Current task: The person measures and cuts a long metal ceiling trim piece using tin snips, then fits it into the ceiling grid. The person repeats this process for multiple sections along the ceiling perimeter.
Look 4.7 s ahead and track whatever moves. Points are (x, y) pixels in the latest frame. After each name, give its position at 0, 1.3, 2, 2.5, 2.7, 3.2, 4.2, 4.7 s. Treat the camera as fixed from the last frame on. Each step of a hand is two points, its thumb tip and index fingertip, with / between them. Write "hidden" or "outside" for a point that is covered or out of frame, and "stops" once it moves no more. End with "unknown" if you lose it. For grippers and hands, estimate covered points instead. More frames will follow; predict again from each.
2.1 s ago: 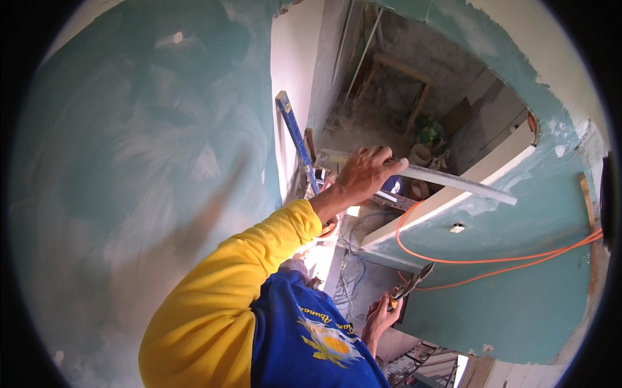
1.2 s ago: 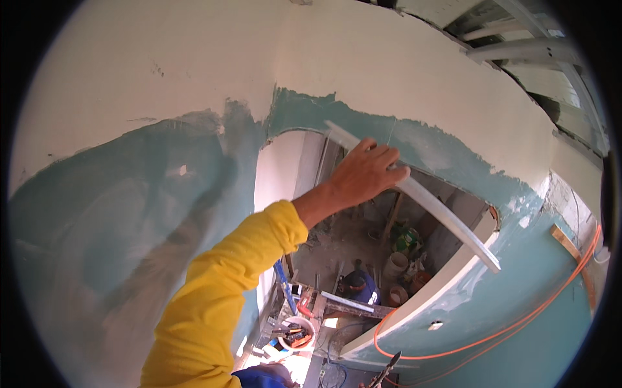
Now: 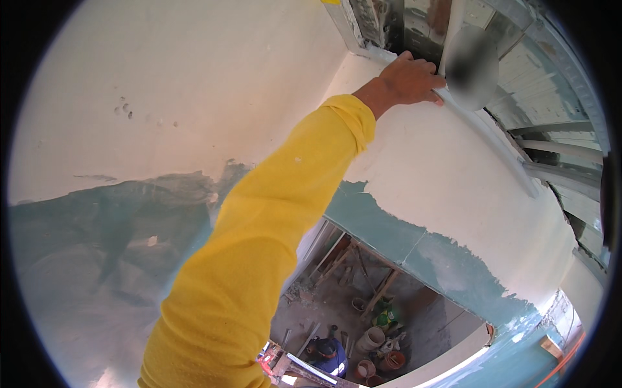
long silver metal trim: (466, 113) (457, 105) (456, 98) (451, 95) (458, 99) (452, 96) (473, 130) (432, 261)
orange-handled tin snips: hidden (511, 233) (513, 229) (513, 220) (521, 232) (516, 233) (494, 330) outside
left hand: (439, 104)/(436, 86) (420, 91)/(421, 78) (502, 156)/(501, 141) (499, 157)/(498, 140) (503, 159)/(501, 143) (501, 157)/(499, 144) (522, 213)/(520, 196) (480, 127)/(487, 151)
right hand: outside (504, 233)/(496, 241) (505, 227)/(500, 229) (498, 222)/(497, 222) (509, 223)/(506, 225) (506, 230)/(503, 231) (484, 325)/(475, 331) outside/(417, 386)

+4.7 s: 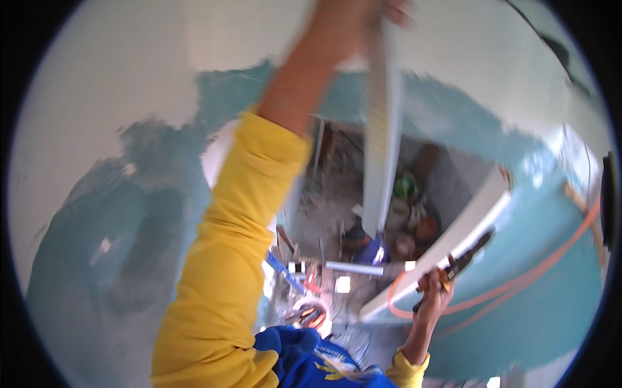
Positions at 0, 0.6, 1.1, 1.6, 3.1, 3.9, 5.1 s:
long silver metal trim: (383, 107) (355, 177) (322, 249) (331, 300) (392, 170) outside outside
orange-handled tin snips: (455, 269) (388, 346) (402, 362) (408, 382) (451, 347) (450, 289) (445, 299)
left hand: outside (299, 12)/(328, 24) (262, 103)/(292, 119) (292, 250)/(299, 260) (489, 209)/(510, 188) outside outside
right hand: (436, 272)/(446, 258) (365, 368)/(378, 348) (369, 381)/(389, 355) outside/(394, 376) (427, 355)/(430, 350) (426, 299)/(426, 299) (425, 302)/(425, 304)

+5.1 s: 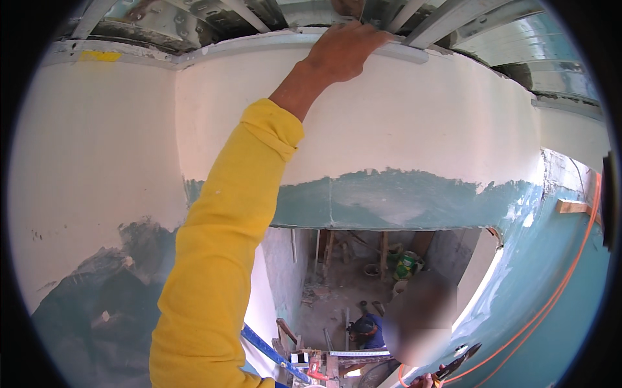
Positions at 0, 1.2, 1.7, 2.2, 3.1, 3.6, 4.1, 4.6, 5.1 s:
long silver metal trim: (303, 40) (313, 39) (309, 40) (300, 38) (304, 35) (299, 39) (307, 41) (307, 36) (368, 95)
orange-handled tin snips: (451, 368) (425, 363) (427, 360) (442, 351) (440, 337) (431, 356) (424, 360) (426, 364) outside
left hand: (370, 50)/(386, 40) (394, 52)/(407, 36) (388, 54)/(401, 43) (389, 55)/(402, 44) (391, 56)/(405, 53) (393, 55)/(407, 49) (386, 55)/(401, 42) (390, 49)/(406, 37) (466, 147)/(488, 130)
right hand: (429, 375)/(430, 377) (406, 371)/(418, 362) (408, 367)/(414, 362) (411, 366)/(419, 358) (408, 363)/(409, 364) (406, 371)/(414, 364) (404, 368)/(413, 362) (408, 371)/(412, 368) outside/(435, 387)

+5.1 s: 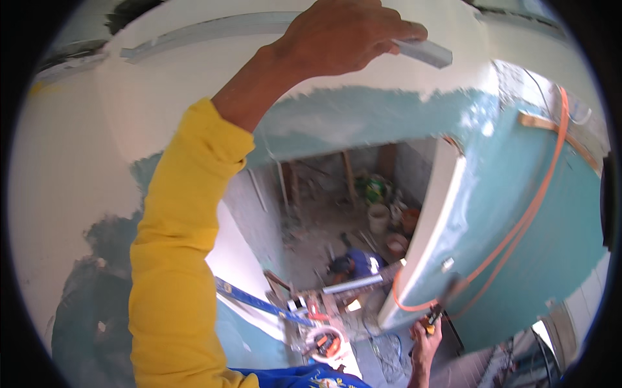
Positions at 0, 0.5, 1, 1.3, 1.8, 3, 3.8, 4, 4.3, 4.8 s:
long silver metal trim: (277, 21) (375, 289) (373, 347) (369, 355) (367, 353) (361, 348) (363, 350) (361, 350) (356, 351) (350, 353)
orange-handled tin snips: (437, 308) outside outside outside outside outside outside outside outside outside
left hand: (395, 50)/(419, 31) (412, 339)/(431, 344) outside outside outside outside outside outside outside outside
right hand: (418, 324)/(429, 307) outside outside outside outside outside outside outside outside outside

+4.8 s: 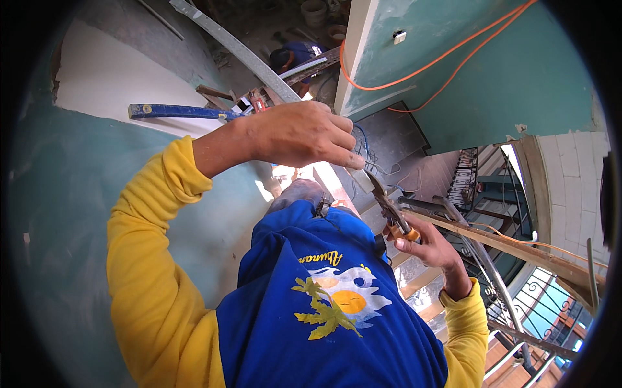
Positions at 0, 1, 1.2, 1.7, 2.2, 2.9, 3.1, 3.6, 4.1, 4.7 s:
long silver metal trim: (278, 86) (274, 80) (280, 68) (289, 70) (301, 68) (310, 44) (287, 41) (281, 48) stops
orange-handled tin snips: (391, 209) (383, 198) (376, 191) (365, 186) (367, 186) (368, 185) (367, 191) (364, 179) (360, 173) (364, 169)
left hand: (334, 159)/(357, 164) (330, 147)/(351, 142) (286, 71)/(247, 50) (319, 77)/(302, 62) (327, 75)/(310, 58) (319, 41)/(328, 46) (275, 32)/(295, 36) (290, 33)/(285, 43) (292, 43)/(281, 51) (297, 41)/(284, 49)
right hand: (395, 246)/(386, 224) (386, 233)/(389, 212) (376, 224)/(380, 201) (360, 220)/(361, 204) (359, 219)/(362, 206) (367, 222)/(361, 209) (364, 227)/(366, 204) (358, 215)/(371, 181) (354, 210)/(363, 180) (358, 204)/(366, 176)

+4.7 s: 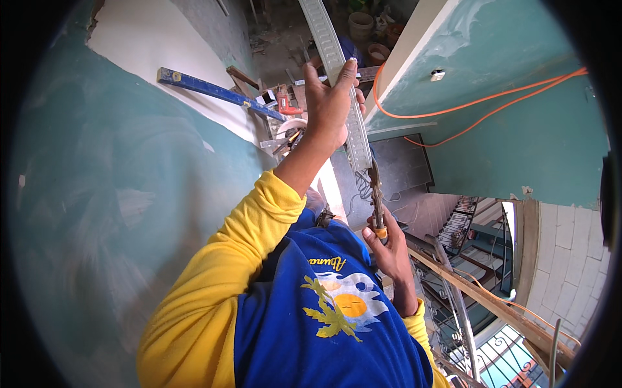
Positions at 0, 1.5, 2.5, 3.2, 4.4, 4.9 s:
long silver metal trim: (334, 66) (344, 71) (341, 75) (335, 73) (345, 75) (347, 75)
orange-handled tin snips: (377, 200) (382, 206) (376, 208) (370, 210) (377, 210) (378, 206)
left hand: (356, 62)/(338, 64) (365, 70)/(350, 73) (360, 76)/(345, 74) (350, 74)/(339, 74) (342, 50)/(329, 33) (350, 50)/(332, 31)
right hand: (363, 232)/(376, 206) (368, 238)/(378, 217) (361, 238)/(374, 217) (355, 239)/(370, 219) (365, 244)/(370, 224) (367, 241)/(372, 216)

